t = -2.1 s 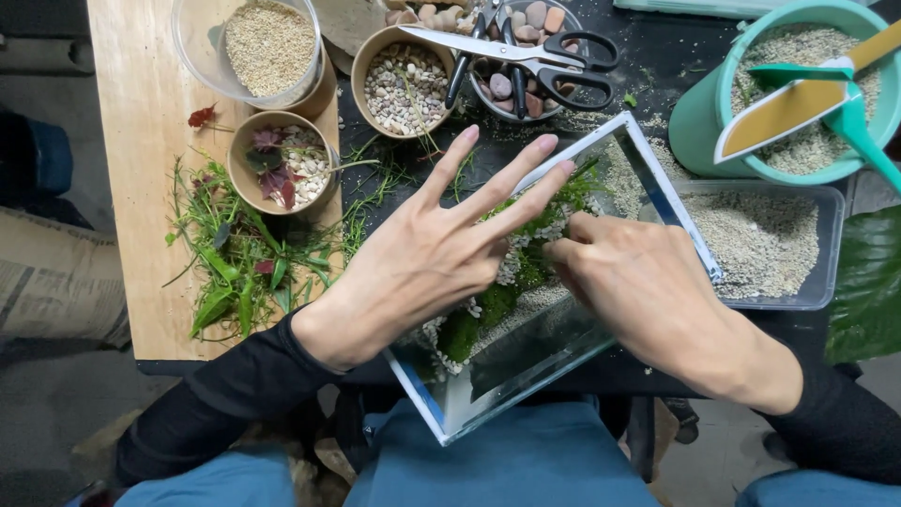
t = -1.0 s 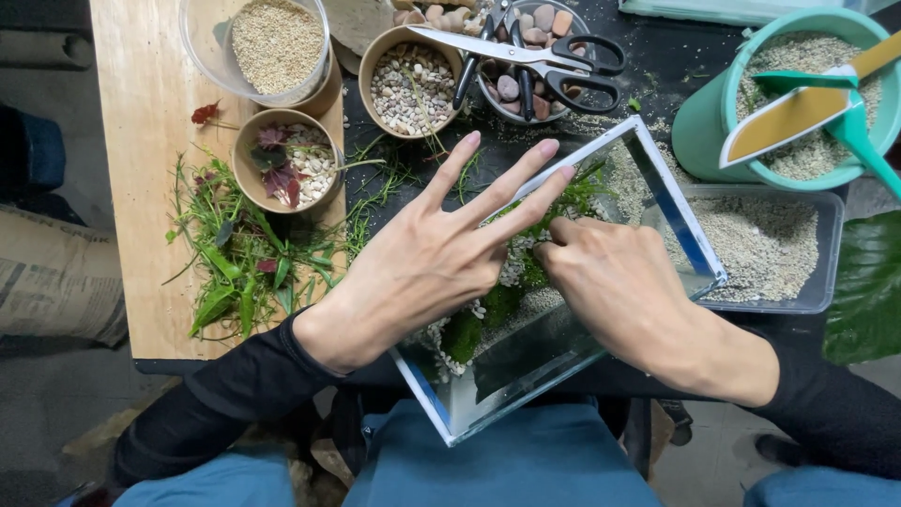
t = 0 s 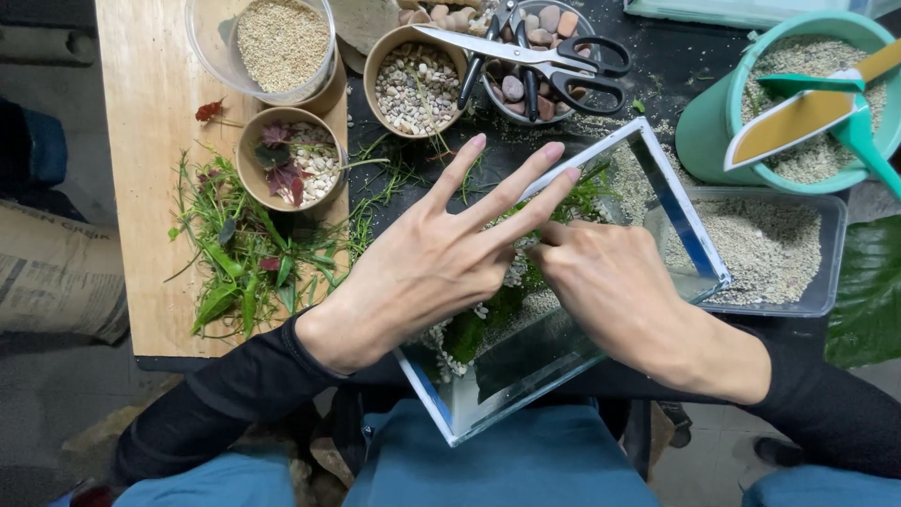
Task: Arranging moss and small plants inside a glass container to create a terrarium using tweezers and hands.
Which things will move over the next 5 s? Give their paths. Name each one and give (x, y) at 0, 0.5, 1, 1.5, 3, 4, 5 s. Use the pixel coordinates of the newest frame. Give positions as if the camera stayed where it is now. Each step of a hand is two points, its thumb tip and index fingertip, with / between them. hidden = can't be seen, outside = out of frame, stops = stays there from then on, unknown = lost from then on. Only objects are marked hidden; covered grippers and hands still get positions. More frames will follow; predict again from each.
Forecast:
left hand: (482, 238)/(476, 248) (475, 243)/(491, 241) (473, 240)/(474, 248) (468, 239)/(484, 241) (480, 243)/(507, 231) (469, 244)/(483, 248) (486, 254)/(486, 249)
right hand: (554, 255)/(554, 258) (570, 258)/(568, 276) (572, 257)/(554, 256) (564, 252)/(561, 263) (563, 260)/(562, 271) (568, 257)/(558, 271) (608, 271)/(581, 260)

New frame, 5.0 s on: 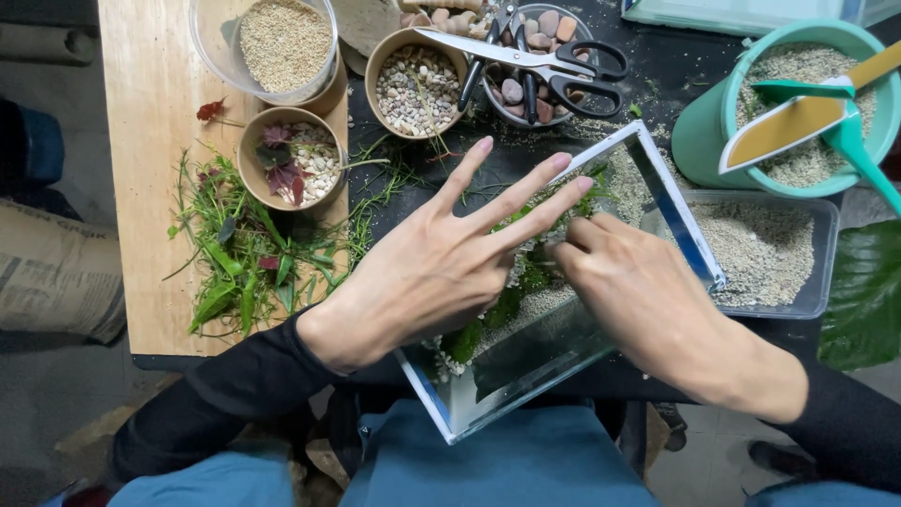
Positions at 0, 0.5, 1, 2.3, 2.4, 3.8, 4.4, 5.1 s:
curved metal tweezers: hidden (602, 248) (585, 225) (582, 232) (585, 234) (533, 230) (535, 233) (537, 241)
thin pale green sprig: hidden hidden hidden hidden hidden (475, 206) (482, 214) (507, 232)
left hand: (486, 253)/(485, 249) (443, 207)/(472, 199) (338, 245)/(317, 247) (263, 225)/(276, 243) (278, 217)/(291, 204) (443, 208)/(453, 195) (447, 213)/(452, 207) (445, 213)/(451, 208)
right hand: (606, 271)/(580, 260) (628, 262)/(604, 234) (595, 229)/(590, 204) (592, 240)/(584, 212) (593, 240)/(586, 210) (537, 244)/(534, 211) (538, 249)/(531, 217) (538, 258)/(533, 227)

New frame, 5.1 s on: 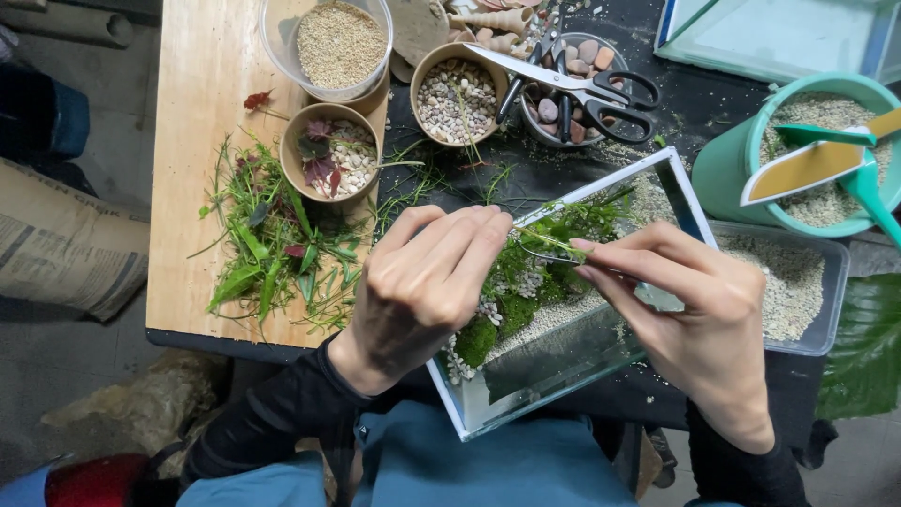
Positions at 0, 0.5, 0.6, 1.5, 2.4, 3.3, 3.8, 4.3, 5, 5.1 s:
curved metal tweezers: (577, 255) (576, 251) (575, 251) (639, 261) hidden hidden hidden hidden (639, 271) (659, 263)
thin pale green sprig: (552, 244) (555, 238) (556, 238) (587, 243) hidden hidden hidden hidden hidden hidden
left hand: (498, 219)/(502, 216) (501, 219)/(499, 220) (499, 221)/(500, 218) (527, 226)/(505, 222) (501, 254)/(518, 243) (535, 240)/(533, 232) (536, 251)/(563, 231) (536, 250)/(553, 232) (362, 197)/(378, 161) (337, 219)/(331, 190)
right hand: (576, 272)/(575, 241) (578, 267)/(580, 239) (579, 265)/(584, 245) (641, 276)/(649, 259) (594, 269)/(616, 283) (610, 265)/(600, 280) (605, 268)/(597, 288) (600, 267)/(594, 287) (644, 284)/(641, 269) (665, 278)/(650, 252)

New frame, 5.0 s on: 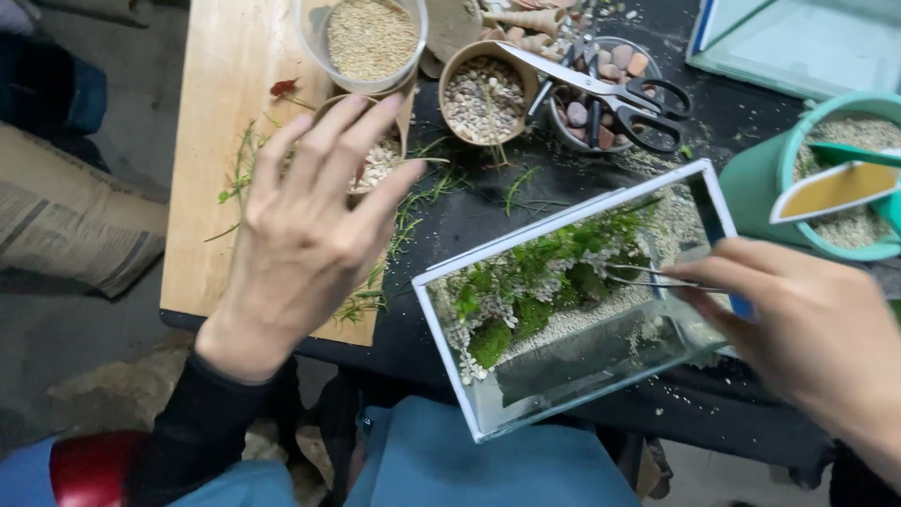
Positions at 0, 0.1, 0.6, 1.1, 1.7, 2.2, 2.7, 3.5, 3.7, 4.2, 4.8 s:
curved metal tweezers: (667, 279) (691, 272) (694, 275) (682, 276) (679, 276) (653, 278) (582, 119) (577, 106) (627, 89) (612, 117) (583, 113)
branched green sprig: hidden hidden hidden hidden hidden hidden (455, 166) (501, 179) (526, 153) (509, 188) (514, 189)
feathery green sprig: hidden hidden hidden hidden hidden hidden (463, 151) (542, 140) (582, 115) (569, 150) (557, 143)
bent green stem: hidden hidden hidden hidden hidden hidden (437, 192) (468, 212) (440, 207) hidden hidden
left hand: (392, 187)/(413, 151) (364, 208)/(362, 178) (314, 253)/(300, 242) (242, 215)/(224, 203) (263, 187)/(246, 184) (296, 167)/(277, 168) (428, 184)/(429, 191) (456, 208)/(455, 205) (431, 203)/(422, 207) (481, 218)/(461, 173) (493, 204)/(494, 185)
right hand: (673, 292)/(669, 276) (696, 287)/(683, 260) (691, 282)/(698, 257) (678, 284)/(689, 259) (671, 286)/(675, 261) (647, 296)/(648, 270) (562, 180)/(570, 133) (529, 163)/(553, 155) (567, 134)/(592, 130) (557, 174)/(564, 154) (523, 197)/(538, 157)

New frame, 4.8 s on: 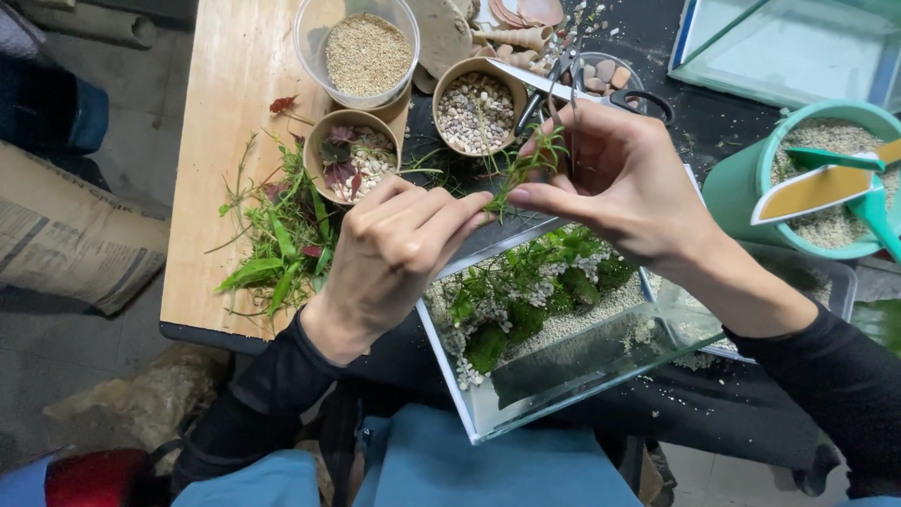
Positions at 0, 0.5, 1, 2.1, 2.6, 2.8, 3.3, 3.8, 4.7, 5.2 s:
curved metal tweezers: (566, 124) (577, 83) (573, 134) (539, 220) (599, 302) (575, 316) (567, 291) (559, 290) (578, 286) hidden
branched green sprig: (504, 197) (471, 181) (470, 177) (500, 208) (570, 302) (536, 312) (530, 290) (529, 290) (538, 283) (500, 304)
feathery green sprig: (542, 152) (534, 100) (471, 112) stops
left hand: (484, 212)/(485, 194) (438, 194)/(437, 183) (450, 200)/(433, 184) (483, 220)/(470, 205) (476, 246)/(452, 224) (489, 285)/(459, 257) (504, 280)/(484, 278) (502, 279)/(486, 271) (505, 293)/(483, 262) (476, 375)/(457, 320)
right hand: (513, 204)/(526, 166) (534, 135)/(543, 90) (584, 161)/(555, 112) (555, 241)/(529, 205) (634, 338)/(602, 296) (609, 346)/(573, 303) (595, 317)/(562, 281) (582, 314)/(559, 287) (601, 312)/(576, 277) (549, 328)/(537, 318)

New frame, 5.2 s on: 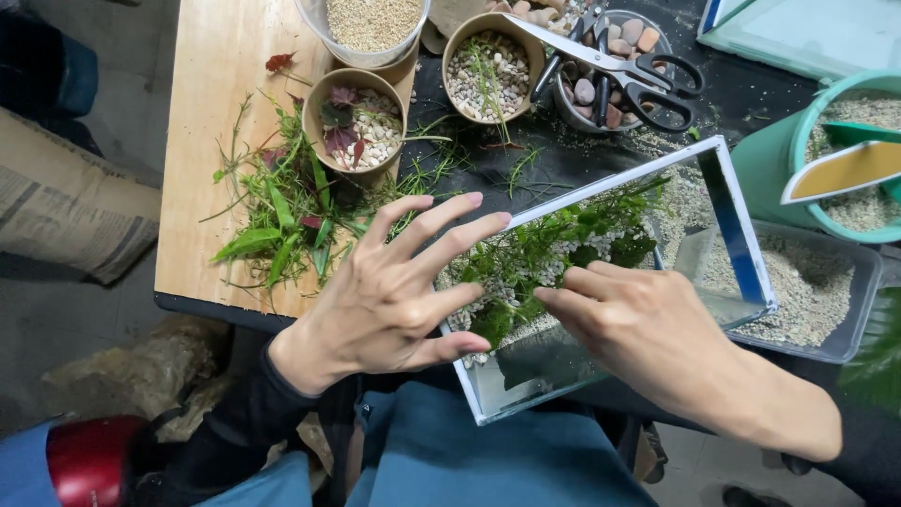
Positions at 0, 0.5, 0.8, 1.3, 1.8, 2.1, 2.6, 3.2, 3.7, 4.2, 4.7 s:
curved metal tweezers: hidden hidden hidden hidden hidden hidden hidden (582, 313) (648, 259) (646, 248) (639, 250)
left hand: (488, 356)/(465, 297) (465, 366)/(458, 305) (466, 361)/(462, 304) (446, 372)/(462, 305) (451, 371)/(463, 306) (451, 373)/(466, 304) (450, 382)/(467, 303) (441, 221)/(422, 174) (449, 123)/(485, 101) (457, 139)/(496, 108) (483, 197)/(424, 194)
right hand: (560, 307)/(548, 296) (561, 305)/(548, 305) (554, 299)/(535, 294) (534, 294)/(522, 294) (521, 291)/(516, 292) (519, 291)/(511, 288) (549, 299)/(526, 297) (615, 333)/(589, 311) (643, 285)/(649, 252) (634, 264)/(642, 239) (629, 265)/(638, 240)

